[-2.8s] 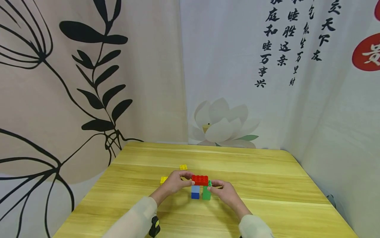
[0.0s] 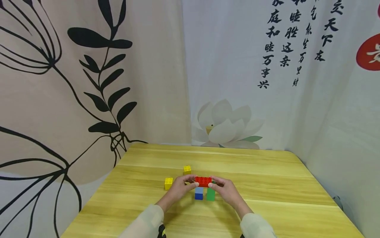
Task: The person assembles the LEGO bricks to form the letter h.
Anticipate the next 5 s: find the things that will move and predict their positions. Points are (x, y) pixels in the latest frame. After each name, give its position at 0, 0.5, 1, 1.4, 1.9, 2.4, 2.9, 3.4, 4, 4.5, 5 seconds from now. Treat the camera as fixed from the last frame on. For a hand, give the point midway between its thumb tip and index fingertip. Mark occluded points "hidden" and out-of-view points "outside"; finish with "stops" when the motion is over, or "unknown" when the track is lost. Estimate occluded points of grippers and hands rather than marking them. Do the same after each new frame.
left hand: (195, 181) (198, 181) (201, 179) (201, 179) (201, 179) (202, 179) (202, 179) (195, 176) (177, 163) (167, 163) (164, 167)
right hand: (206, 180) (209, 180) (212, 180) (212, 179) (212, 178) (213, 178) (215, 180) stops

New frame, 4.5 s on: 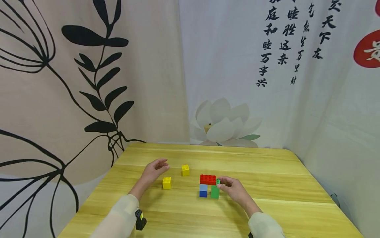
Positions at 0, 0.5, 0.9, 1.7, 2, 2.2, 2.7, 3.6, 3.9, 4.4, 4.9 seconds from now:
yellow square LEGO brick: (167, 183) (167, 183) (167, 183) (167, 183) (167, 183) (167, 183) (167, 183) (172, 171) (178, 168) (184, 164) (191, 162)
left hand: (165, 162) (161, 166) (158, 173) (162, 180) (162, 181) (162, 181) (162, 182) (167, 170) (173, 166) (179, 163) (187, 160)

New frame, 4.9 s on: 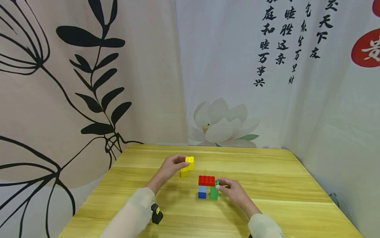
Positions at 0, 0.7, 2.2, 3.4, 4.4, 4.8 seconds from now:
yellow square LEGO brick: (189, 163) (198, 165) (202, 173) stops
left hand: (185, 161) (193, 164) (198, 172) stops

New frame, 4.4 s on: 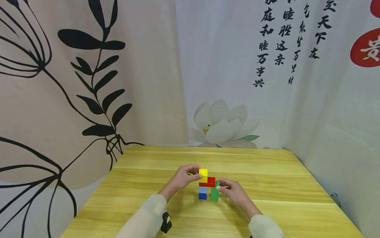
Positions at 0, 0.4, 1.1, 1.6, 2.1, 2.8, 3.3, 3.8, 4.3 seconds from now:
left hand: (199, 173) (199, 174) (200, 174) (199, 174) (200, 175) (199, 175) (199, 174) (199, 176) (188, 167)

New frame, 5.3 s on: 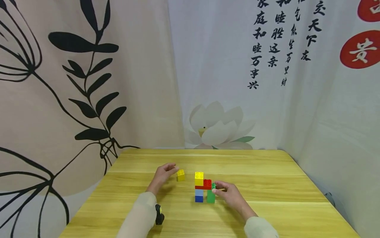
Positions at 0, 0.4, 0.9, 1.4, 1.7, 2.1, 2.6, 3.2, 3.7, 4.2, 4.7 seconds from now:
yellow square LEGO brick: (180, 175) (181, 175) (181, 174) (182, 175) (181, 174) (182, 171) (182, 167) (187, 165) (188, 165) (192, 166) (196, 168)
left hand: (174, 166) (175, 170) (176, 172) (176, 173) (176, 172) (176, 169) (178, 165) (182, 163) (184, 162) (188, 164) (192, 165)

